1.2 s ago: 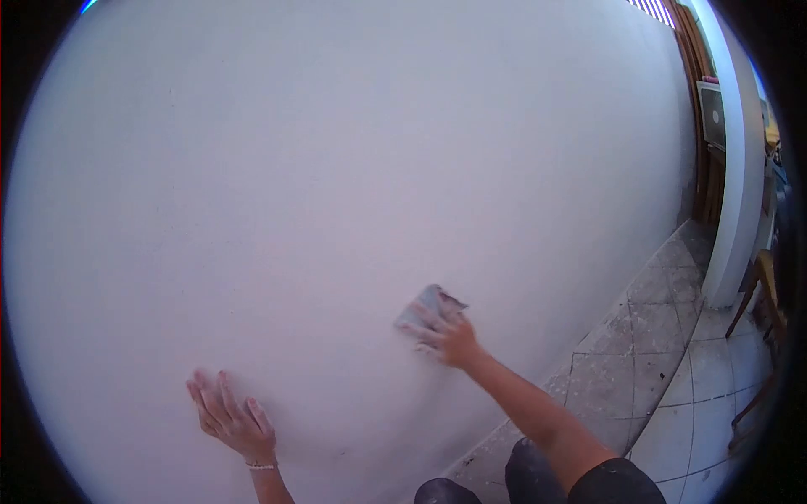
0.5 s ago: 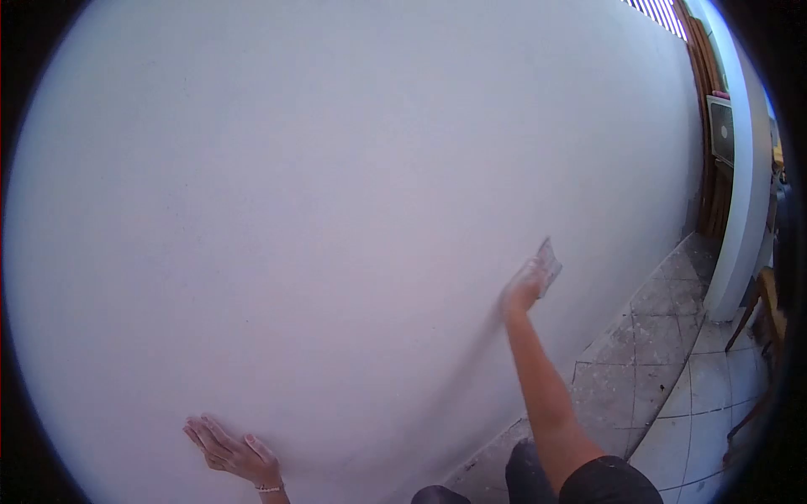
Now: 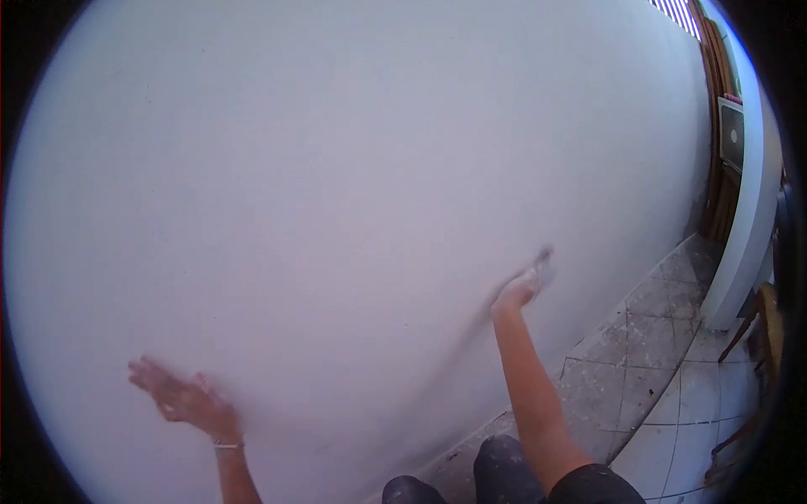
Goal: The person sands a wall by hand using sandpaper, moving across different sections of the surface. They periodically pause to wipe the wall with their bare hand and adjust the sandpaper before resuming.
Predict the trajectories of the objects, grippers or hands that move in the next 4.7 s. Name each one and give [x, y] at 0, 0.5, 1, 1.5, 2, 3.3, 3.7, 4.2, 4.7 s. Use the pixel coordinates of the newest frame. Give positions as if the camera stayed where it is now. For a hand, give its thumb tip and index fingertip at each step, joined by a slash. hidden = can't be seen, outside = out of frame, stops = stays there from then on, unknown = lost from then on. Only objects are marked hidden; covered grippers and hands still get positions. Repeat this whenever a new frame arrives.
folded sandpaper sheet: [540, 268] [529, 266] [508, 235] [400, 379] [479, 446] [485, 222] [495, 210] [512, 203] [500, 203]
left hand: [194, 368]/[143, 360] [312, 297]/[279, 247] [312, 292]/[285, 247] [363, 371]/[360, 353] [472, 439]/[464, 434] [497, 436]/[507, 434] [458, 451]/[467, 450] [429, 427]/[439, 424] [434, 451]/[434, 448]
right hand: [512, 253]/[517, 236] [512, 271]/[518, 251] [495, 257]/[502, 233] [421, 401]/[409, 381] [505, 443]/[476, 434] [468, 221]/[470, 228] [468, 209]/[472, 222] [497, 196]/[495, 187] [474, 210]/[484, 218]

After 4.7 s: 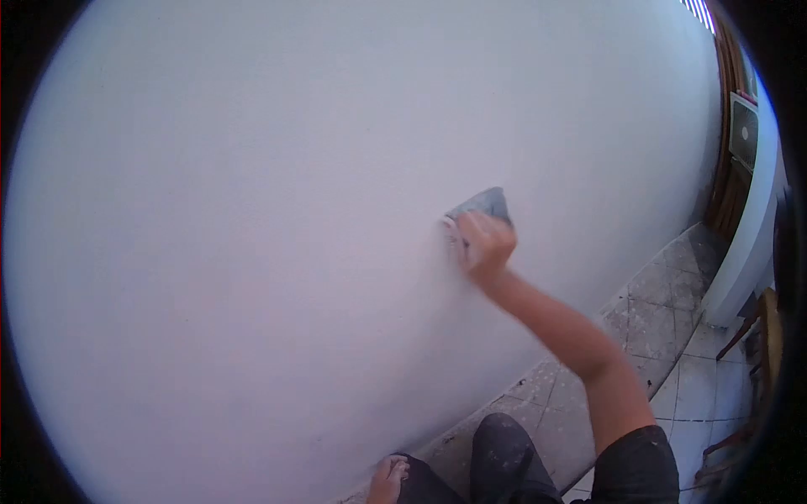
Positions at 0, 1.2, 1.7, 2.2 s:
folded sandpaper sheet: [480, 214] [409, 293] [417, 279] [351, 286]
left hand: [403, 464]/[405, 459] [444, 432]/[449, 418] [416, 457]/[421, 445] [393, 458]/[400, 451]
right hand: [448, 222]/[460, 232] [396, 305]/[401, 303] [397, 297]/[403, 302] [337, 307]/[335, 305]

